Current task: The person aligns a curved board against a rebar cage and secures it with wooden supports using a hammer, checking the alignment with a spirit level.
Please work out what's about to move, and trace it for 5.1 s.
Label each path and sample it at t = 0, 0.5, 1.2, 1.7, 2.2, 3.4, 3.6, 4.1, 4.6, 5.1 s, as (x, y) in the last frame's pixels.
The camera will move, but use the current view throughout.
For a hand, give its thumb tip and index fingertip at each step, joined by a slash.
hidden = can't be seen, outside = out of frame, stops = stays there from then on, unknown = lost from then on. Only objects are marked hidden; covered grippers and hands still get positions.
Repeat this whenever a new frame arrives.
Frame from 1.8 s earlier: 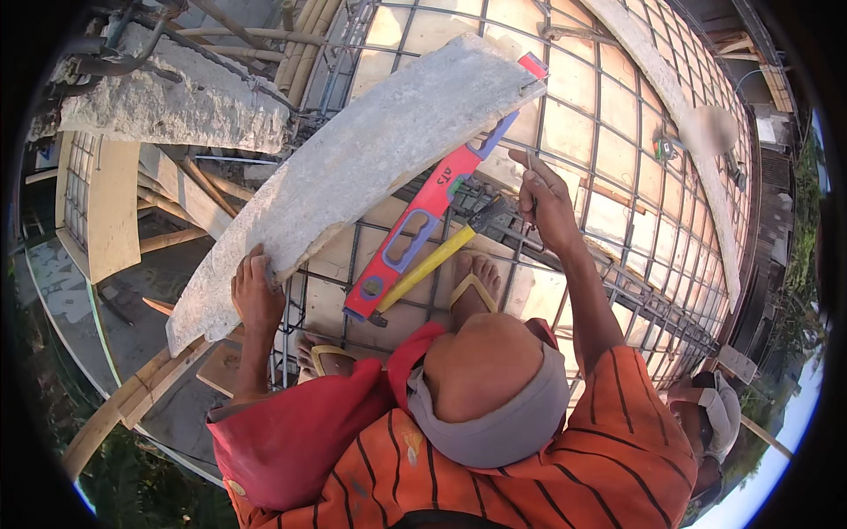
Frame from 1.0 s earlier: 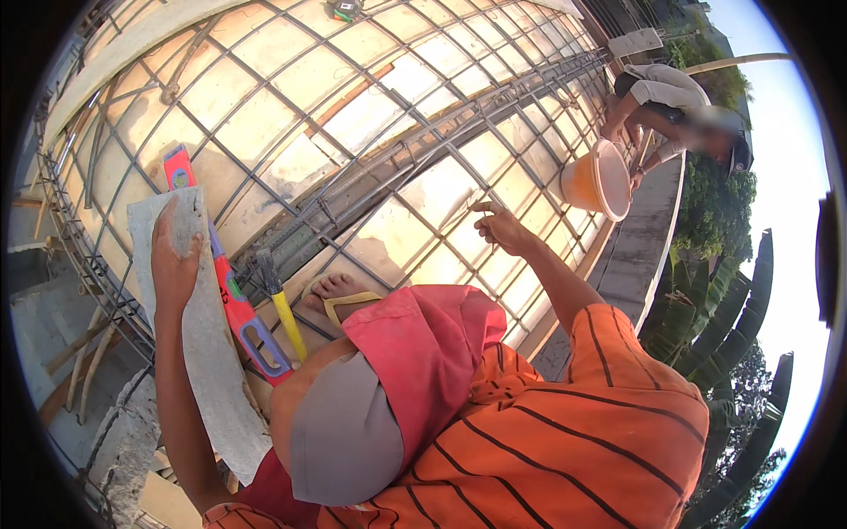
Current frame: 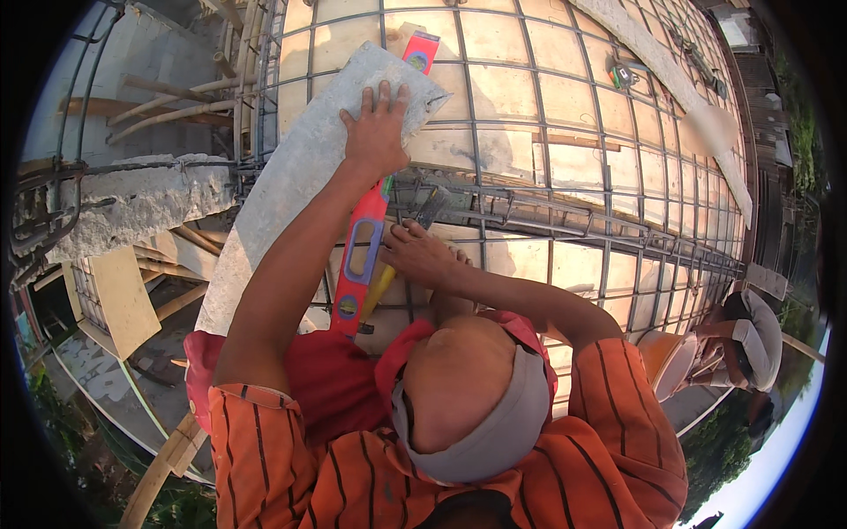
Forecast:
grey cement-stained wooden board: (294, 183) (279, 201) (273, 198) (268, 196) (266, 201) (248, 206) (244, 202) (281, 59) (244, 156) (280, 206)
claw hammer with yellow handle: (388, 274) (488, 183) (581, 118) (487, 126) (482, 113) (529, 160) (529, 160) (529, 160) (529, 160) hidden
left hand: (399, 149)/(404, 87) (403, 142)/(400, 84) (393, 128)/(385, 72) (398, 124)/(385, 71) (398, 117)/(378, 67) (339, 72)/(327, 29) (316, 73)/(313, 32) (283, 51)/(278, 30) (252, 123)/(249, 84) (274, 265)/(244, 231)
right hand: (399, 265)/(396, 257) (518, 229)/(522, 228) (538, 176)/(524, 185) (510, 179)/(515, 188) (496, 170)/(508, 169) (361, 46)/(360, 45) (348, 42)/(347, 47) (592, 121)/(582, 121) (724, 332)/(720, 328) (411, 74)/(413, 43)

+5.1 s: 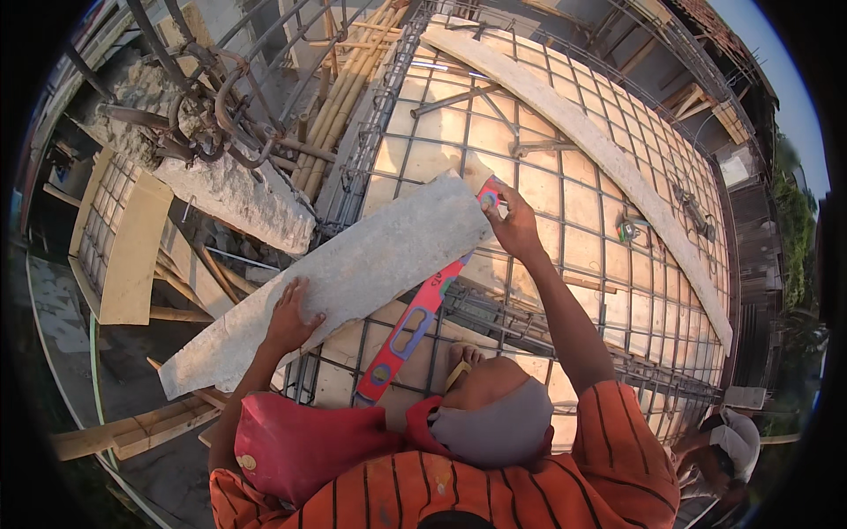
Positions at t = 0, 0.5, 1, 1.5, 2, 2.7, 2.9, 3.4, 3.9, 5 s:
grey cement-stained wooden board: (355, 271) (306, 295) (289, 321) (341, 362) (318, 387) (225, 406) (230, 424) (223, 423) (234, 450) (240, 446)
left hand: (319, 319)/(303, 278) (263, 296)/(251, 286) (292, 341)/(271, 331) (351, 357)/(332, 352) (238, 420)/(238, 426) (217, 494)/(214, 498) (217, 484)/(213, 489) (225, 483)/(219, 488) (238, 488)/(230, 493) (246, 492)/(236, 491)
right hand: (489, 209)/(496, 185) (478, 168)/(496, 165) (556, 133)/(548, 125) (590, 127)/(579, 123) (410, 197)/(422, 197) (260, 255)/(256, 236) (279, 244)/(273, 222) (256, 254)/(230, 244) (251, 272)/(235, 272) (274, 243)/(258, 248)

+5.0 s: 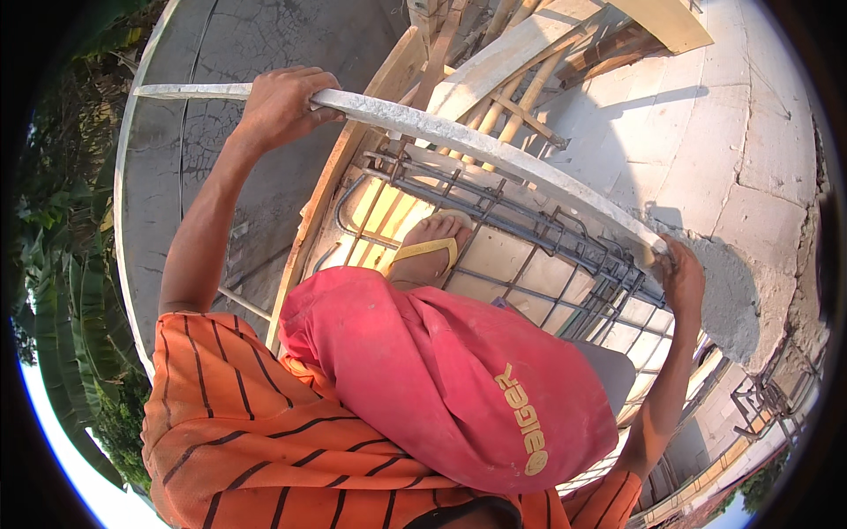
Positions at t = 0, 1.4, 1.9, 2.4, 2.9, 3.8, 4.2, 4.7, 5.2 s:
grey cement-stained wooden board: (430, 128) (410, 132) (404, 128) (411, 123) (468, 146) (477, 112) (480, 103) (449, 136) (378, 108)
left hand: (329, 113)/(329, 95) (329, 127)/(331, 107) (336, 124)/(335, 103) (325, 116)/(323, 87) (315, 120)/(313, 98) (304, 86)/(293, 62) (300, 87)/(289, 61) (322, 110)/(316, 93) (353, 114)/(347, 94)
right hand: (666, 261)/(665, 236) (669, 266)/(668, 241) (670, 265)/(669, 239) (669, 269)/(671, 244) (672, 262)/(670, 240) (598, 420)/(599, 415) (537, 418)/(541, 414) (637, 285)/(640, 269) (410, 156)/(400, 169)

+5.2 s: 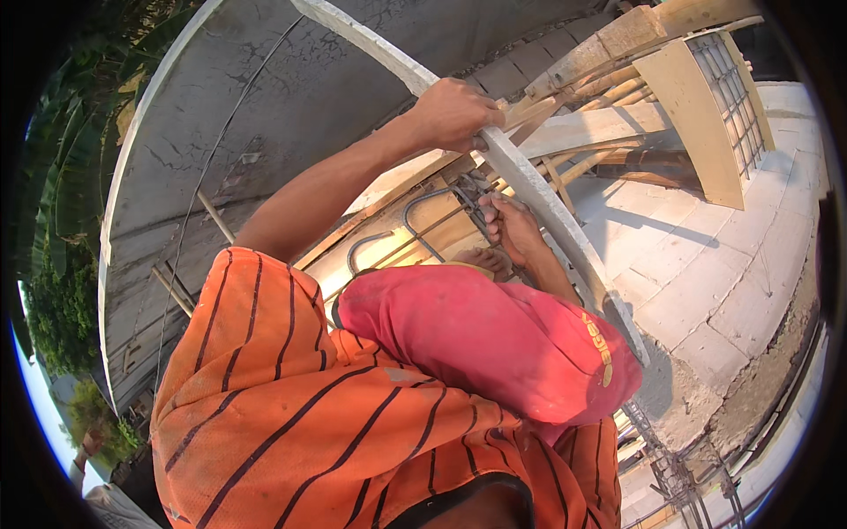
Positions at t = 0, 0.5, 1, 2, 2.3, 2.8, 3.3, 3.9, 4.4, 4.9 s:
grey cement-stained wooden board: (503, 152) (499, 151) (502, 155) (515, 159) (522, 158) (580, 108) (633, 66) hidden hidden (815, 247)
left hand: (479, 143)/(485, 125) (470, 136)/(480, 120) (470, 138)/(482, 120) (495, 134)/(507, 104) (505, 126)/(525, 94) (453, 51)/(471, 41) (573, 39)/(585, 30) unknown
right hand: (496, 196)/(482, 202) (461, 143)/(455, 155) (461, 143)/(457, 155) (582, 197)/(600, 189) (583, 191)/(588, 197) (670, 150)/(654, 171) (704, 177)/(677, 181) unknown

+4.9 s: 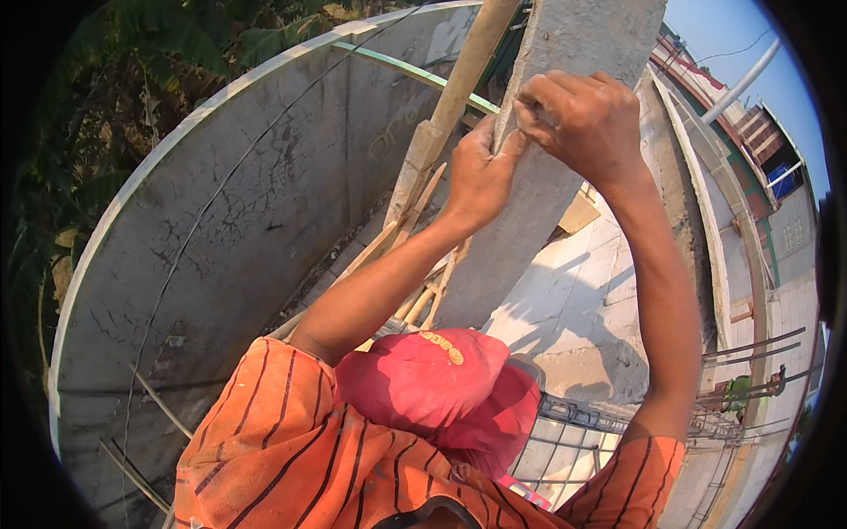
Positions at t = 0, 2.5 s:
grey cement-stained wooden board: (549, 159) outside
left hand: (530, 130)/(519, 126) (731, 350)/(746, 339)

